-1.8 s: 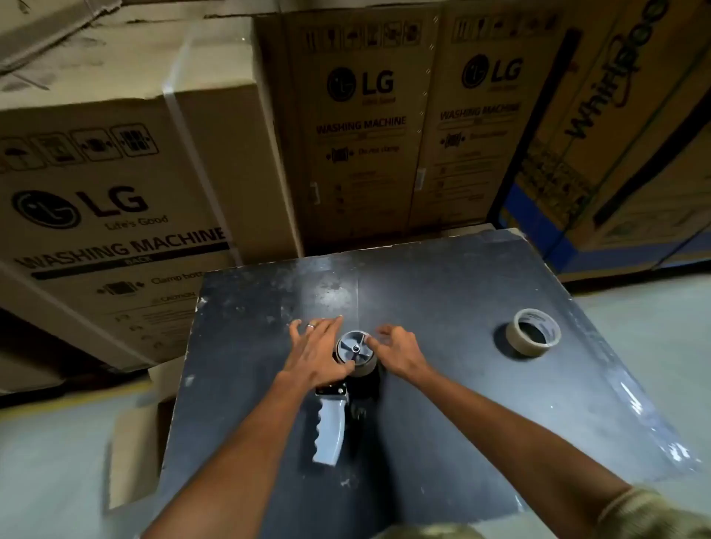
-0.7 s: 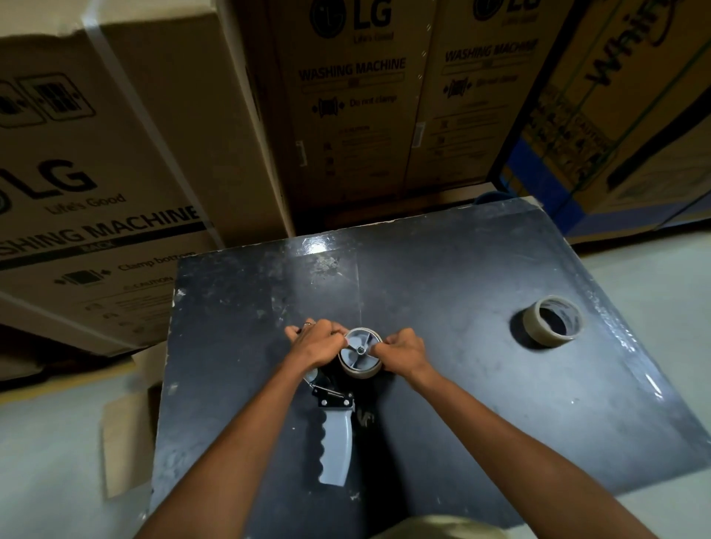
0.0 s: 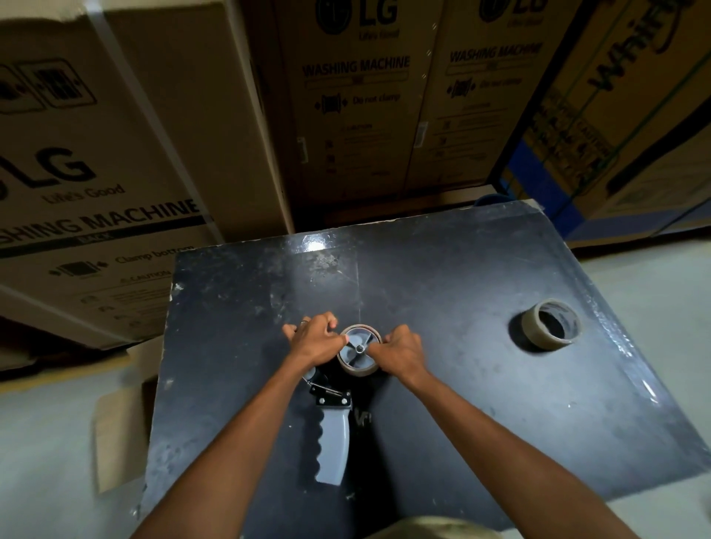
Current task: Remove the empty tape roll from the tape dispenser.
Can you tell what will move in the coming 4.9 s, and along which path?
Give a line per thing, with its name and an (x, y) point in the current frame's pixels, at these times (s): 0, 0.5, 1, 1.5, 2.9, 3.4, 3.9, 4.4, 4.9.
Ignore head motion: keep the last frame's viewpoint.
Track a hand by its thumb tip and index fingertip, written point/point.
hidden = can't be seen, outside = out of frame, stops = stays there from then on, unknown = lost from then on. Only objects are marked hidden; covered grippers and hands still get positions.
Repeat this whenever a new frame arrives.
empty tape core with red inside: (360, 349) (359, 347) (356, 347) (358, 349) (368, 351) (367, 352) (369, 342) (386, 343) (473, 396)
left hand: (343, 336)/(334, 333) (349, 340)/(341, 328) (347, 369)/(343, 343) (339, 371)/(341, 345) (351, 371)/(351, 349) (359, 370)/(349, 351) (366, 381)/(349, 342) (345, 380)/(345, 348) (438, 426)/(434, 393)
right hand: (369, 347)/(382, 353) (366, 344)/(377, 354) (344, 376)/(362, 335) (349, 374)/(361, 335) (356, 370)/(375, 333) (357, 374)/(375, 334) (358, 369)/(371, 323) (373, 375)/(393, 323) (459, 437)/(493, 385)

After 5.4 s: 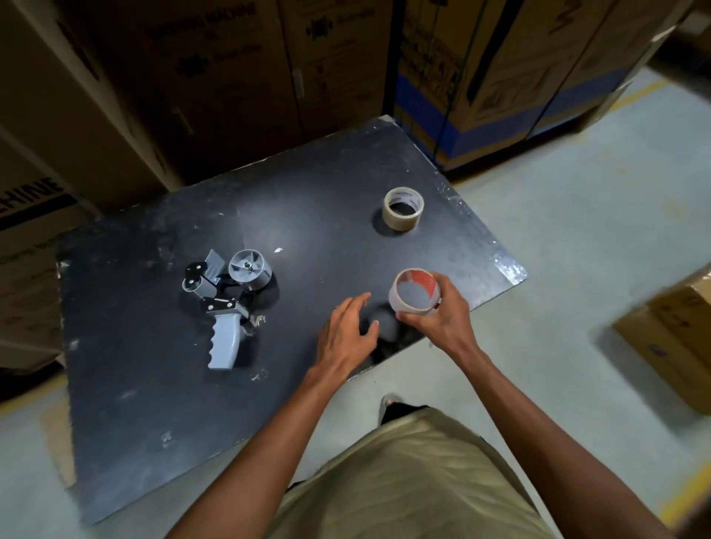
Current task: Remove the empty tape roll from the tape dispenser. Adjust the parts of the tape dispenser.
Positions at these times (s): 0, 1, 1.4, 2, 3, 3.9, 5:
grey and black tape dispenser: (224, 306) (224, 306) (224, 306) (225, 307) (227, 300) (221, 200) (236, 191)
empty tape core with red inside: (414, 292) (451, 267) stops
left hand: (376, 323)/(368, 296) (398, 285)/(388, 267) (316, 301)/(303, 283) (198, 344)/(191, 325) (176, 334)/(181, 326) (138, 209)/(182, 230) (176, 188)/(200, 215)
right hand: (398, 315)/(423, 280) (428, 277)/(451, 240) (343, 297)/(357, 259) (218, 346)/(240, 331) (215, 327)/(217, 328) (205, 236)/(195, 250) (226, 228)/(215, 238)

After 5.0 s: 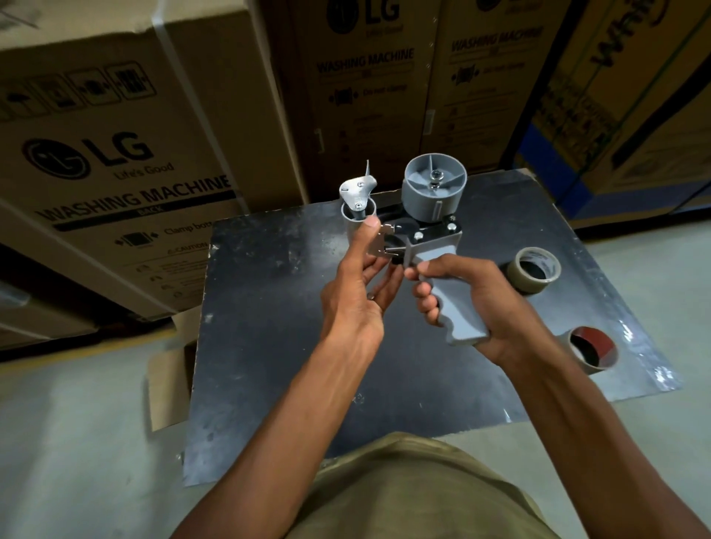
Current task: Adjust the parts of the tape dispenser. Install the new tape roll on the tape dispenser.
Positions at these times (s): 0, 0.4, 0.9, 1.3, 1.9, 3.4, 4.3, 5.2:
grey and black tape dispenser: (424, 236) (431, 233) (432, 238) (424, 252) (399, 309) (403, 325) stops
tan roll of packing tape: (533, 270) (533, 270) (533, 270) (533, 270) (533, 270) (533, 270) (476, 279) (430, 283)
left hand: (382, 225)/(382, 248) (390, 231)/(402, 260) (398, 242)/(418, 263) (352, 283)/(379, 288) (334, 318)/(350, 320) (410, 293)/(429, 303) (481, 288)/(466, 280) (433, 294)/(427, 270)
right hand: (417, 271)/(404, 277) (418, 269)/(407, 274) (417, 271)/(410, 275) (412, 286)/(407, 290) (390, 334)/(390, 337) (468, 287)/(464, 308) (488, 268)/(480, 274) (441, 261)/(441, 274)

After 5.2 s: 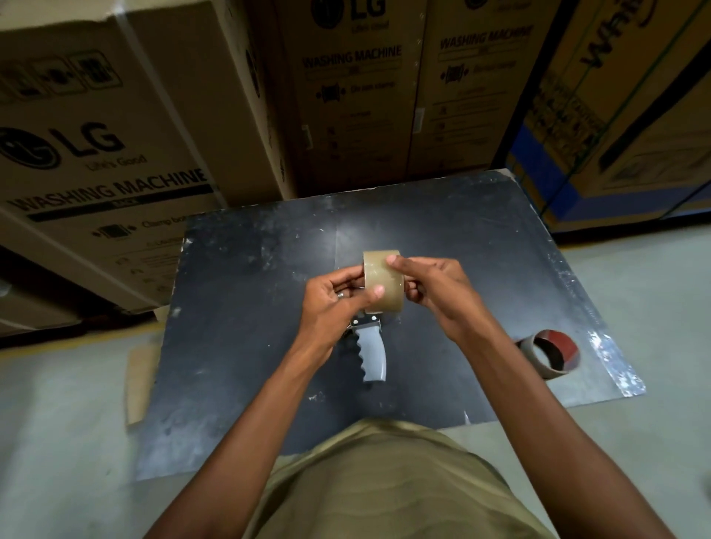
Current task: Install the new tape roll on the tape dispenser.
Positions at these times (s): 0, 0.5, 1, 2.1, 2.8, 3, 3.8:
tan roll of packing tape: (383, 281) (360, 285) (356, 286) (357, 281) (361, 289) (367, 291) (367, 306)
left hand: (381, 292)/(377, 268) (349, 277)/(354, 271) (352, 299)/(346, 268) (355, 306)/(351, 288) (360, 307)/(351, 300) (367, 309)/(360, 300) (363, 306)/(352, 297)
right hand: (390, 260)/(389, 272) (370, 287)/(366, 272) (370, 262)/(361, 268) (371, 263)/(363, 278) (372, 273)/(374, 300) (376, 270)/(388, 306) (380, 323)/(365, 298)

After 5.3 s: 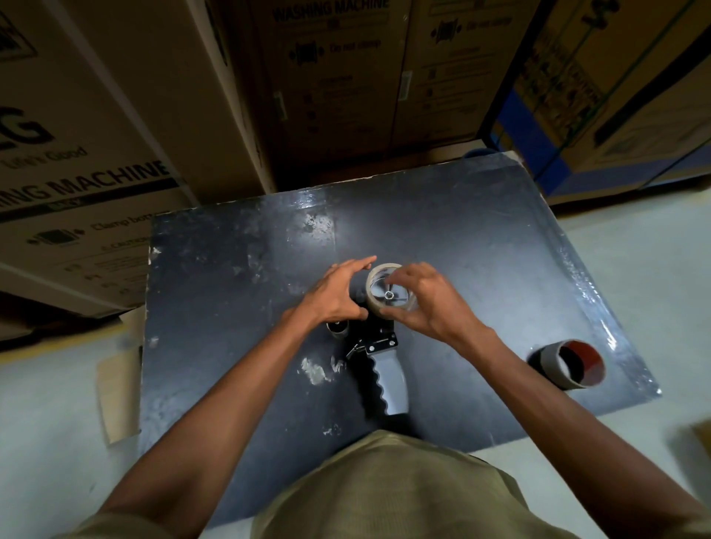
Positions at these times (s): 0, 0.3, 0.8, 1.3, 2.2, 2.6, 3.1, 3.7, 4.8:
left hand: (364, 315)/(372, 259) (386, 316)/(380, 262) (383, 317)/(375, 265) (381, 321)/(374, 269) (384, 320)/(379, 269) (381, 317)/(388, 275) (385, 320)/(378, 275) (382, 319)/(379, 271) (379, 330)/(365, 276)
right hand: (384, 316)/(386, 285) (391, 314)/(393, 279) (389, 317)/(394, 281) (388, 320)/(395, 282) (386, 320)/(392, 279) (387, 320)/(392, 275) (389, 320)/(395, 274) (389, 326)/(395, 276) (387, 328)/(402, 276)

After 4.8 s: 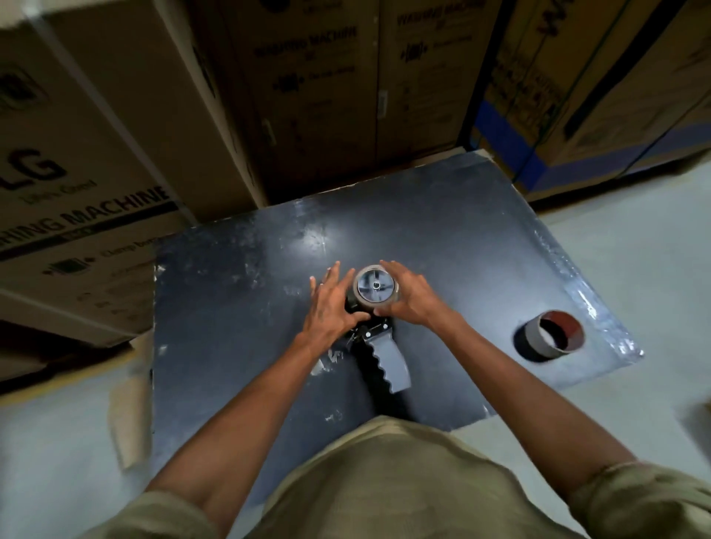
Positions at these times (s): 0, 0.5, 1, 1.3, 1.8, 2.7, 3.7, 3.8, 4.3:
grey and black tape dispenser: (374, 328) (375, 330) (377, 329) (374, 329) (370, 333) (363, 335) (350, 337) (348, 334) (351, 326)
left hand: (370, 318)/(352, 270) (357, 308)/(354, 306) (351, 312)/(352, 309) (354, 320)/(353, 316) (340, 328)/(346, 328) (316, 356)/(322, 358) (299, 328)/(299, 329) (300, 324)/(299, 325) (314, 310)/(312, 306)
right hand: (376, 314)/(386, 266) (374, 347)/(389, 336) (369, 355)/(385, 345) (368, 352)/(381, 355) (364, 352)/(375, 364) (362, 354)/(373, 369) (354, 360)/(357, 324) (343, 361)/(343, 332) (335, 348)/(341, 331)

